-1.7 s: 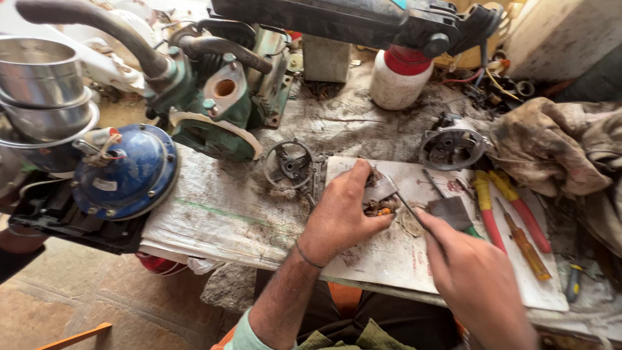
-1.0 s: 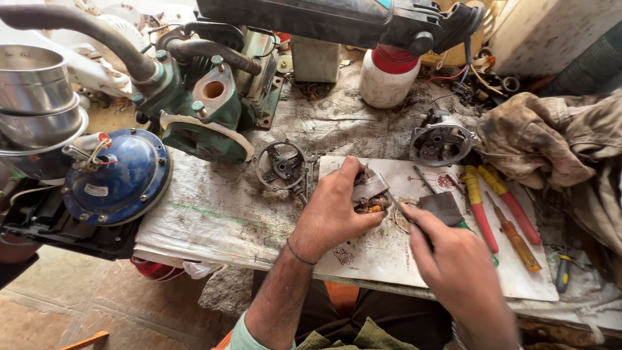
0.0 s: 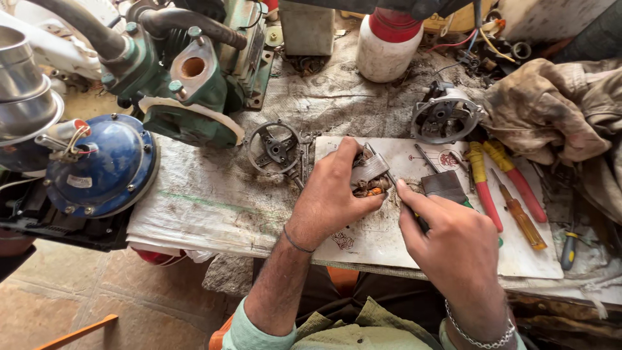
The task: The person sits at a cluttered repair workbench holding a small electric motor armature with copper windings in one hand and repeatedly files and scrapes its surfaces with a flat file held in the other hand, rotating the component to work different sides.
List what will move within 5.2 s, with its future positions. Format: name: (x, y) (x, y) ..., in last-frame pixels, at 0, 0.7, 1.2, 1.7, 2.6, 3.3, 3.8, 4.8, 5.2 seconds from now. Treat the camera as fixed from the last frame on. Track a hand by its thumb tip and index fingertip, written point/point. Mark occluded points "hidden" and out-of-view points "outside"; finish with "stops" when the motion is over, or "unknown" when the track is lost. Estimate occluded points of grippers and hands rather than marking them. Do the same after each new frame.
small motor armature with copper windings: (369, 172) (365, 173) (368, 173) (370, 175) (359, 183) (355, 185) (352, 194) (357, 189) (360, 186)
thin metal file with dark handle: (398, 189) (398, 194) (399, 192) (404, 195) (417, 235) (376, 242) (388, 213) (391, 207) (398, 207)
left hand: (384, 197)/(361, 157) (378, 198)/(355, 156) (382, 196)/(359, 158) (386, 200)/(361, 160) (379, 215)/(355, 155) (352, 224)/(336, 164) (368, 219)/(337, 138) (375, 217)/(338, 138) (378, 213)/(340, 132)
right hand: (405, 214)/(402, 190) (400, 210)/(401, 189) (404, 208)/(408, 190) (411, 212)/(414, 194) (428, 261)/(429, 237) (385, 264)/(384, 241) (390, 230)/(390, 210) (401, 223)/(394, 208) (400, 219)/(392, 203)

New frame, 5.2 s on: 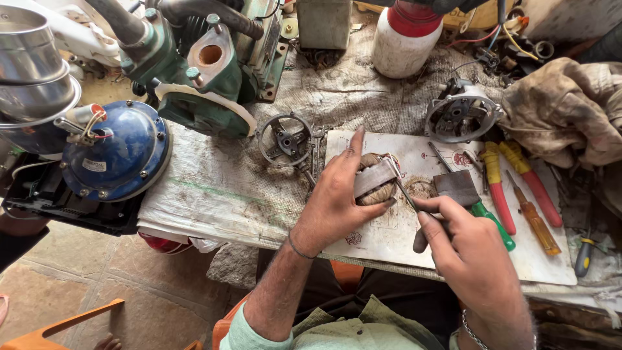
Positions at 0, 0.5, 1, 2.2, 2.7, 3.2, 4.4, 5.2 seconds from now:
thin metal file with dark handle: (412, 202) (411, 194) (413, 189) (405, 199) (402, 193) (404, 197) (415, 206) (427, 215)
left hand: (390, 207)/(357, 124) (393, 205)/(357, 118) (393, 206)/(361, 117) (383, 211)/(349, 124) (380, 213)/(348, 125) (382, 214)/(350, 124) (388, 209)/(345, 122) (395, 194)/(371, 144)
right hand: (414, 214)/(405, 198) (416, 207)/(417, 188) (410, 205)/(416, 187) (414, 210)/(412, 190) (410, 213)/(408, 198) (406, 210)/(404, 205) (422, 220)/(413, 201) (443, 241)/(441, 215)

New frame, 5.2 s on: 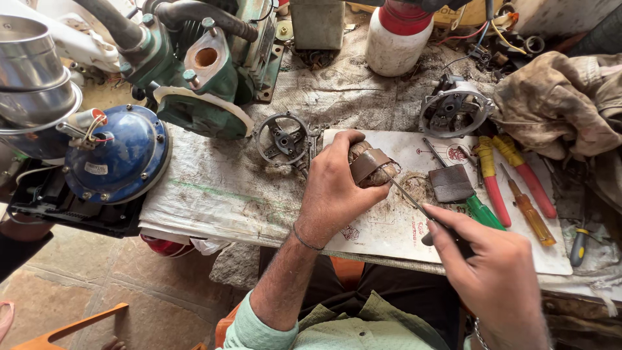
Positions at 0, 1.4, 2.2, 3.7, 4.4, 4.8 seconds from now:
small motor armature with copper windings: (370, 165) (379, 161) (370, 164) (373, 163) (382, 164) (387, 166)
thin metal file with dark handle: (418, 205) (401, 163) (398, 176) (402, 178) (420, 189) (506, 178)
left hand: (387, 185)/(363, 138) (375, 189)/(364, 115) (368, 191)/(352, 113) (375, 190)/(348, 109) (384, 190)/(360, 110) (391, 190)/(368, 114)
right hand: (434, 229)/(432, 204) (406, 182)/(409, 167) (399, 200)/(405, 173) (403, 203)/(415, 192) (422, 209)/(429, 194) (507, 195)/(509, 183)

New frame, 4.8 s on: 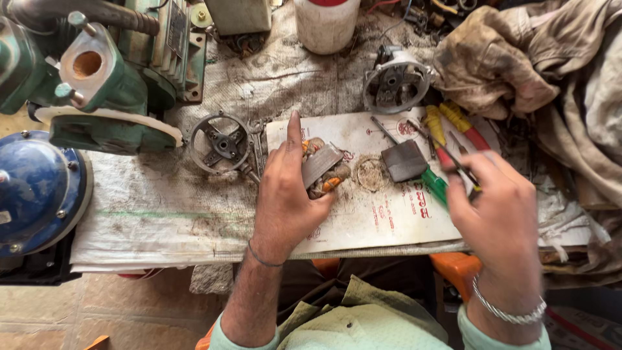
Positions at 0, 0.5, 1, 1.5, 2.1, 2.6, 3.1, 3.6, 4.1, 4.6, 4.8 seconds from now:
small motor armature with copper windings: (322, 166) (323, 168) (313, 167) (309, 165) (313, 172) (308, 174) (305, 180) (312, 179) (310, 202) stops
thin metal file with dark handle: (449, 157) (426, 176) (398, 198) (362, 184) (341, 175) (355, 201) (348, 183) (360, 182) (352, 195) (340, 191) (341, 192)
dark grey square block: (404, 160) (387, 177) (387, 149) stops
left hand: (334, 190)/(287, 112) (333, 192)/(287, 112) (322, 188)/(276, 113) (321, 188)/(267, 111) (324, 194)/(269, 112) (316, 198)/(311, 118) (318, 203)/(326, 144) (338, 202)/(330, 157) (328, 232)/(332, 185) (326, 233)/(328, 188) (326, 232)/(328, 188)
right hand: (452, 176)/(453, 162) (398, 184)/(405, 150) (406, 208)/(398, 182) (387, 214)/(376, 186) (358, 200)/(360, 172) (364, 238)/(355, 193) (381, 240)/(368, 197) (402, 231)/(376, 186) (382, 251)/(373, 209) (385, 252)/(368, 213) (383, 246)/(360, 204)

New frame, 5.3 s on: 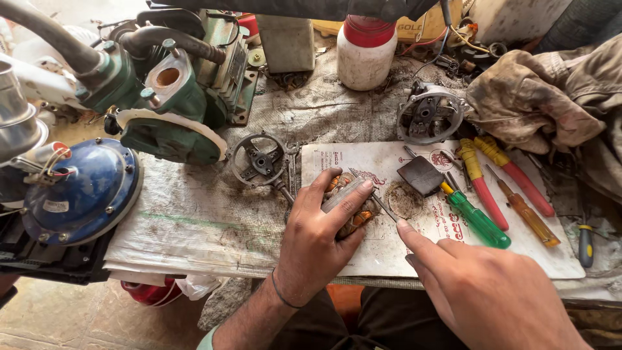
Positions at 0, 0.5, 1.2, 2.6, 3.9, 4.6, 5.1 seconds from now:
thin metal file with dark handle: (391, 214) (378, 201) (383, 204) (394, 220) (387, 213) (374, 198) (380, 204)
right hand: (412, 262)/(399, 222) (419, 257)/(402, 215) (418, 258)/(397, 209) (422, 273)/(409, 234) (413, 265)/(403, 231) (415, 252)/(399, 213) (414, 256)/(402, 221)

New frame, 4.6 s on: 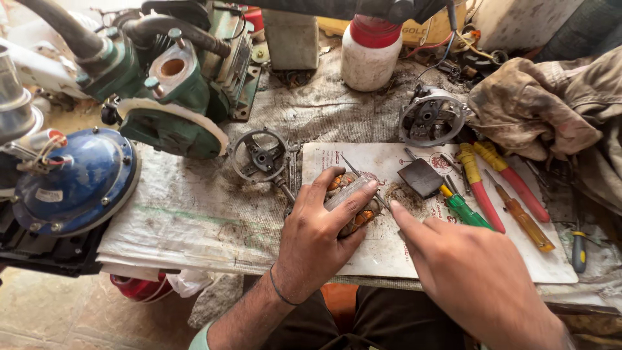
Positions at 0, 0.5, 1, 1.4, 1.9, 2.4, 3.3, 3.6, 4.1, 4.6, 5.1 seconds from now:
thin metal file with dark handle: (379, 196) (384, 203) (386, 205) (385, 203) (383, 201) (395, 216) (382, 202) (379, 199) (386, 209) (397, 217) (396, 215)
right hand: (419, 251)/(403, 212) (417, 255)/(406, 220) (415, 255)/(400, 214) (428, 260)/(411, 221) (416, 254)/(401, 213) (419, 263)/(406, 225) (412, 255)/(402, 220) (408, 252)/(400, 219) (416, 263)/(407, 230) (420, 267)/(412, 236) (422, 260)/(412, 226)

